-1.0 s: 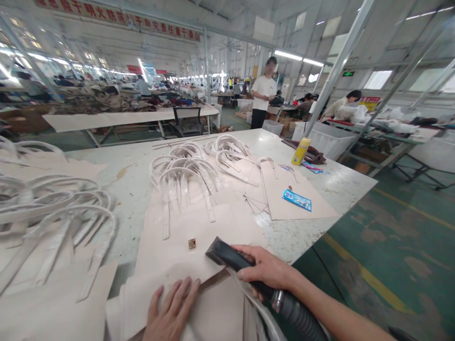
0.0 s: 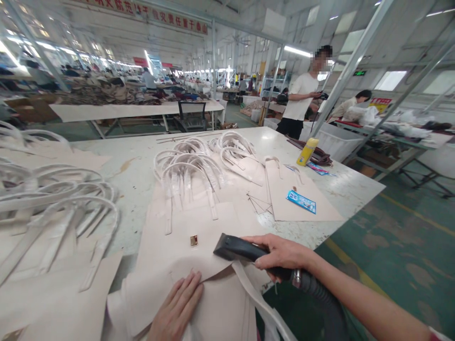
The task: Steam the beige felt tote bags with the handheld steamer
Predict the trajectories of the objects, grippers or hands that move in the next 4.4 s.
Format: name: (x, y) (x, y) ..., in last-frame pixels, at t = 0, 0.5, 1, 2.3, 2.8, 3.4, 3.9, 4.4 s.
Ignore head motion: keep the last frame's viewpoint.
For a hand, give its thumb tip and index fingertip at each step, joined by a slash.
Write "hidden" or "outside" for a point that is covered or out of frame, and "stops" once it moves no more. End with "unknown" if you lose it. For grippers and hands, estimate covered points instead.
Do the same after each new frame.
black handheld steamer with hose: (250, 253) (205, 260) (186, 303) (191, 285) (169, 331) (234, 276) (251, 255) (265, 235)
bunch of beige tote bag panels with handles: (203, 303) (194, 318) outside outside outside outside (191, 325) (193, 318)
left hand: (191, 311)/(206, 287) (198, 321)/(208, 294) (204, 330)/(208, 317) (201, 327)/(203, 324) unknown
right hand: (258, 269)/(237, 245) (207, 284)/(197, 246) (195, 326)/(175, 287) (195, 310)/(180, 272) outside/(149, 332) (232, 313)/(231, 259) (254, 273)/(242, 241) (263, 248)/(258, 222)

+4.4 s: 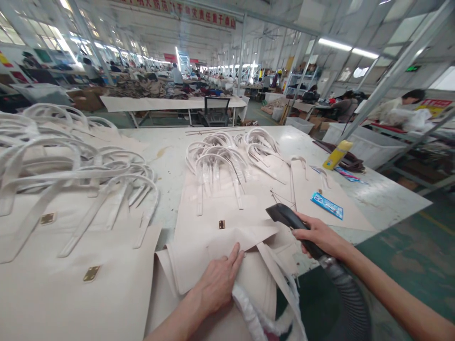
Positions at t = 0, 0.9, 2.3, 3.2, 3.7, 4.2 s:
black handheld steamer with hose: (295, 224) (281, 210) (245, 195) (184, 205) (209, 213) (208, 210)
bunch of beige tote bag panels with handles: (224, 282) (226, 267) (217, 265) (206, 269) (204, 273) (206, 273)
left hand: (224, 288)/(244, 253) (221, 271)/(242, 240) (230, 266)/(237, 231) (231, 267)/(232, 231) (230, 269)/(232, 229) (225, 267)/(234, 230)
right hand: (294, 235)/(287, 212) (281, 217)/(275, 204) (246, 202)/(240, 193) (179, 213)/(172, 208) (210, 220)/(201, 207) (206, 222)/(201, 201)

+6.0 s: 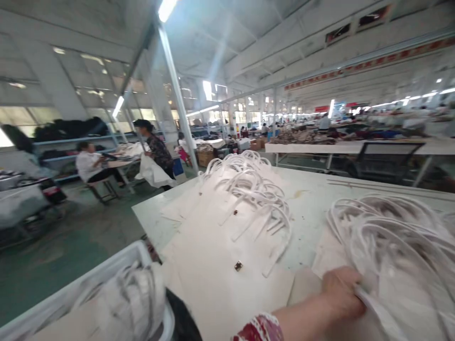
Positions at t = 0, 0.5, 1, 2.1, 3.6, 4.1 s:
bunch of beige tote bag panels with handles: (334, 313) outside outside outside outside outside
left hand: (372, 303)/(370, 293) outside outside outside outside outside

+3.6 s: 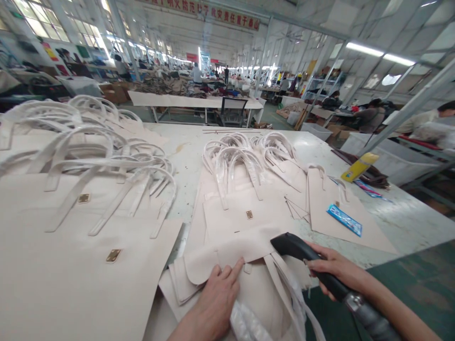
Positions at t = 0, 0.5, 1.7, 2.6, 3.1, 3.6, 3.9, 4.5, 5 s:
black handheld steamer with hose: (311, 259) (322, 246) (317, 235) (286, 208) (283, 212) (297, 245) (291, 240) (287, 223) (309, 240)
bunch of beige tote bag panels with handles: (231, 289) (210, 301) (204, 274) (205, 271) (207, 270) (207, 266) (208, 265) (212, 263) (211, 239)
left hand: (230, 308)/(236, 294) (221, 241)/(227, 236) (197, 211)/(194, 207) (188, 220)/(183, 219) (187, 220)/(183, 218) unknown
right hand: (313, 264)/(302, 240) (315, 249)/(318, 229) (314, 247)/(318, 223) (284, 215)/(286, 200) (281, 219)/(282, 204) (298, 259)/(294, 236) (289, 243)/(286, 225) (285, 228)/(281, 211) (308, 250)/(308, 226)

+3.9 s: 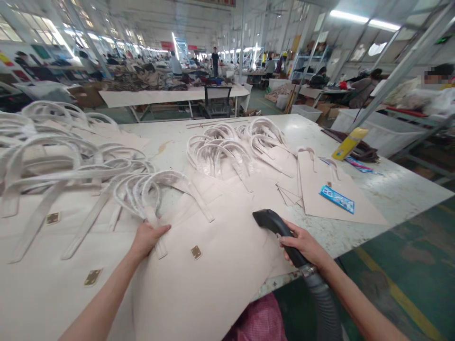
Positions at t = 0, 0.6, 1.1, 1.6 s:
black handheld steamer with hose: (282, 231) (276, 214) (299, 229) (273, 211)
bunch of beige tote bag panels with handles: (200, 268) (205, 266) (203, 241) (207, 243)
left hand: (171, 226)/(167, 224) (173, 227)/(169, 225) (158, 224)/(153, 223) (159, 228)/(153, 231)
right hand: (279, 236)/(276, 216) (274, 220)/(270, 202) (298, 241)/(298, 215) (268, 218)/(271, 200)

